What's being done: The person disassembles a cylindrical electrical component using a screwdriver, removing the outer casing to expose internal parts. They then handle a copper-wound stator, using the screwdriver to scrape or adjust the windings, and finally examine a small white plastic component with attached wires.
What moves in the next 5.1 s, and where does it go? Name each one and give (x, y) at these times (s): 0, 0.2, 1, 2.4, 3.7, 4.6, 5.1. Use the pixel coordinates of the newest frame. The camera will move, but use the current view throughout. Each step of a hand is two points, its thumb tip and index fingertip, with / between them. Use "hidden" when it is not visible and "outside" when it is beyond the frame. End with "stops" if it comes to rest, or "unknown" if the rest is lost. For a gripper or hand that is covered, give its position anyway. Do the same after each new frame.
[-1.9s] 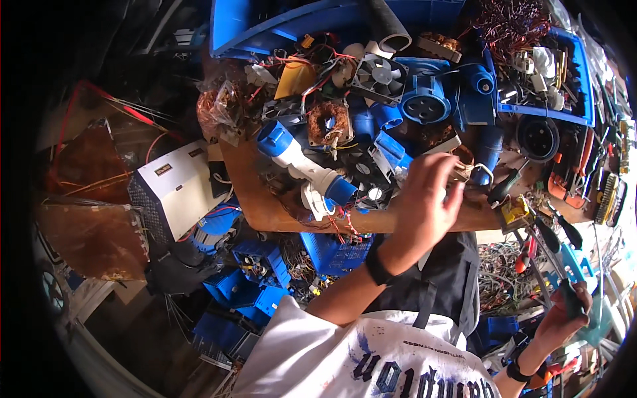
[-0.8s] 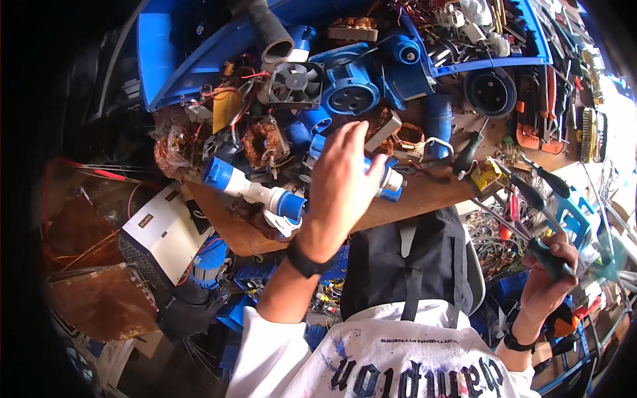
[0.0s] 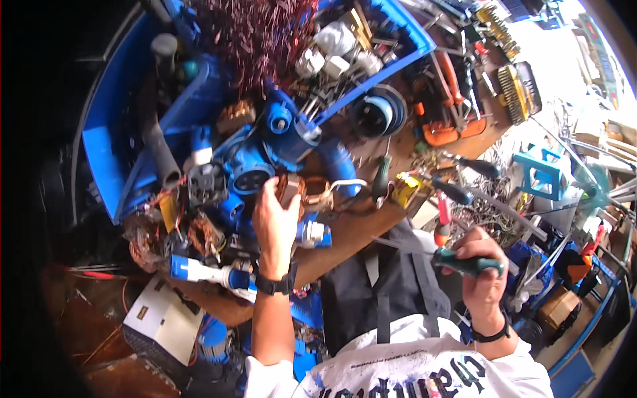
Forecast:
green-handled long screwdriver: (445, 259) (451, 259) (446, 214) (316, 249) (333, 262) (357, 275) (378, 272)
square stator with frayed copper windings: (290, 191) (293, 187) hidden (279, 253) (289, 271) (256, 303) (245, 312)
left hand: (297, 196)/(277, 180) (300, 197)/(280, 180) (321, 190)/(296, 174) (302, 284)/(265, 285) (310, 320)/(272, 237) (217, 329)/(274, 262) (220, 302)/(272, 275)
right hand: (496, 278)/(459, 253) (501, 276)/(463, 253) (471, 208)/(461, 193) (312, 284)/(308, 236) (298, 315)/(316, 250) (422, 253)/(384, 254) (491, 233)/(430, 254)

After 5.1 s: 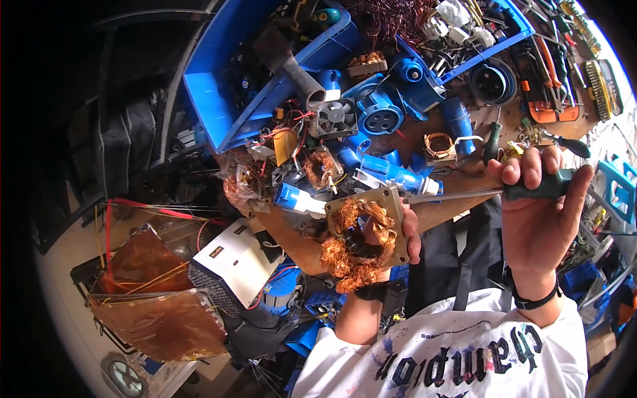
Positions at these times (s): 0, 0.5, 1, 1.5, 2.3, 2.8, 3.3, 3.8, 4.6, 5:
green-handled long screwdriver: (513, 191) (505, 199) (496, 188) (487, 176) (491, 179) (509, 175) (537, 162) (526, 171) (529, 178) (559, 230)
square stator with frayed copper windings: (364, 235) (368, 237) (367, 234) (365, 231) (378, 231) (387, 221) (384, 171) (390, 159) (392, 158) (374, 190)
left hand: (342, 219)/(401, 200) (356, 215)/(409, 206) (357, 213)/(413, 212) (350, 213)/(409, 208) (357, 214)/(418, 210) (333, 224)/(414, 193) (334, 178)/(399, 151) (346, 169)/(394, 149) (374, 164)/(384, 146) (374, 219)/(358, 167)
right hand: (591, 170)/(556, 169) (581, 165)/(545, 171) (555, 136)/(527, 148) (536, 130)/(511, 144) (532, 138)/(512, 152) (563, 142)/(533, 152) (591, 157)/(560, 147) (588, 179)/(554, 159) (596, 192)/(561, 172) (628, 267)/(599, 218)

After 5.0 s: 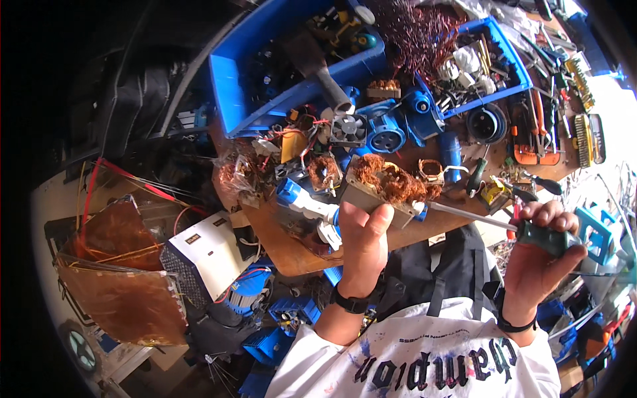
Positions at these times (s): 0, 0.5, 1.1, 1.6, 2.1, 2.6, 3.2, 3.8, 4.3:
green-handled long screwdriver: (526, 232) (581, 343) outside outside outside outside outside outside outside
square stator with frayed copper windings: (386, 187) (331, 267) (310, 348) (330, 339) (336, 341) (328, 347) (308, 371) (308, 368) (304, 352)
left hand: (387, 207)/(373, 169) (352, 327)/(296, 206) (367, 370)/(241, 304) (376, 344)/(250, 319) (370, 333)/(259, 337) (361, 331)/(275, 378) (339, 357)/outside (341, 357)/(337, 397) (342, 354)/(336, 395)

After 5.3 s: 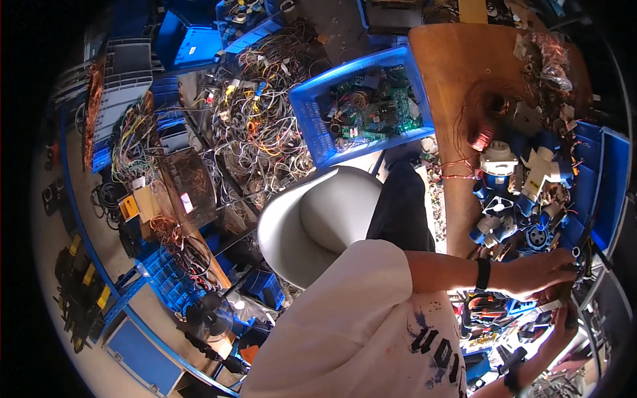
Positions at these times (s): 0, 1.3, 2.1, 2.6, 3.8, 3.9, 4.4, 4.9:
green-handled long screwdriver: (570, 313) (524, 311) (512, 300) (509, 300) (505, 282) (507, 279) (512, 261) (514, 258)
square stator with frayed copper windings: (557, 291) (564, 277) (533, 265) (527, 266) (521, 255) (521, 252) (527, 239) (529, 237)
square stator with neat copper ring winding: (497, 104) (497, 104) (497, 104) (497, 104) (494, 94) (494, 98) (507, 109) (516, 120)
small spool of red wire: (483, 138) (483, 138) (477, 126) (506, 136) stops
left hand: (549, 293)/(572, 276) (538, 282)/(531, 277) (486, 135)/(469, 118) (492, 121)/(503, 90) (497, 101)/(498, 80) (496, 95)/(496, 82) (503, 81)/(519, 114) (512, 95)/(528, 122)
right hand: (564, 306)/(565, 300) (520, 301)/(522, 299) (509, 291)/(509, 290) (506, 291)/(505, 290) (503, 273)/(501, 272) (505, 270)/(502, 270) (511, 256)/(509, 258) (513, 251)/(512, 256)

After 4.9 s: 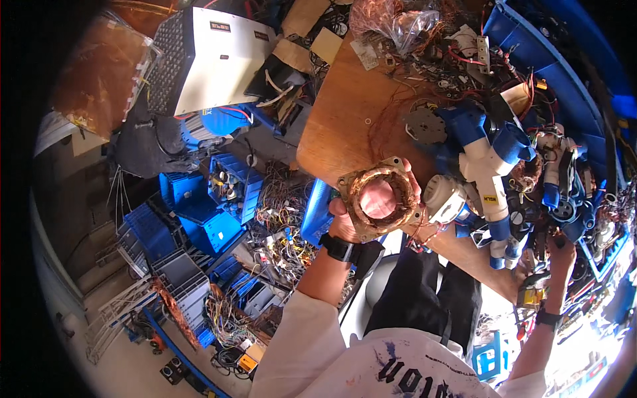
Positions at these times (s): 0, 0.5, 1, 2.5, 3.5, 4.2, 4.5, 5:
green-handled long screwdriver: (558, 239) (553, 235) (560, 244) (555, 288) (537, 319) (504, 306) (514, 300) (510, 304)
square stator with neat copper ring winding: (378, 199) (388, 178) (389, 180) (416, 208) (444, 235) (428, 224) (433, 230) (443, 240)
left hand: (329, 212)/(406, 165) (335, 180)/(402, 152) (337, 174)/(398, 153) (368, 191)/(424, 177) (395, 241)/(446, 217) (396, 252)/(425, 180) (410, 260)/(426, 185) (421, 281)/(433, 183)
right hand: (552, 234)/(556, 237) (549, 235)/(555, 230) (555, 240)/(557, 238) (605, 317)/(579, 294) (574, 387)/(563, 345) (514, 350)/(507, 327) (513, 335)/(516, 303) (501, 324)/(507, 287)

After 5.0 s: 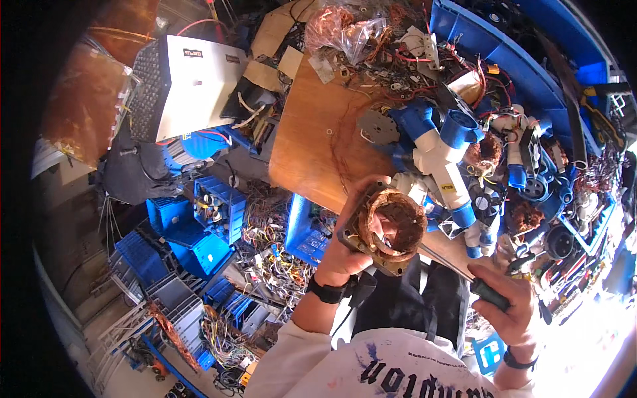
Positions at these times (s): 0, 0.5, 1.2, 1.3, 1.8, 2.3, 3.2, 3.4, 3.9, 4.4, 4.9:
green-handled long screwdriver: (480, 287) (469, 291) (467, 285) (468, 285) (480, 288) (480, 289) (474, 288) (462, 289) (456, 279) (486, 275) (492, 277)
square stator with neat copper ring winding: (386, 227) (384, 224) (381, 217) (380, 216) (372, 215) (378, 216) (380, 217) (379, 213) (380, 209) (349, 171) (357, 152)
left hand: (365, 266)/(381, 178) (358, 259)/(384, 176) (353, 232)/(388, 188) (350, 229)/(386, 190) (337, 223)/(373, 185) (398, 238)/(351, 178) (393, 240)/(381, 201) (391, 235)/(379, 194) (393, 231)/(379, 186) (353, 186)/(343, 146) (356, 168)/(346, 132)
right hand: (473, 308)/(474, 270) (464, 312)/(458, 280) (473, 305)/(458, 277) (473, 304)/(459, 277) (490, 312)/(476, 278) (481, 313)/(476, 276) (477, 310)/(474, 270) (465, 312)/(465, 273) (456, 302)/(452, 268) (486, 293)/(490, 261) (490, 293)/(497, 263)

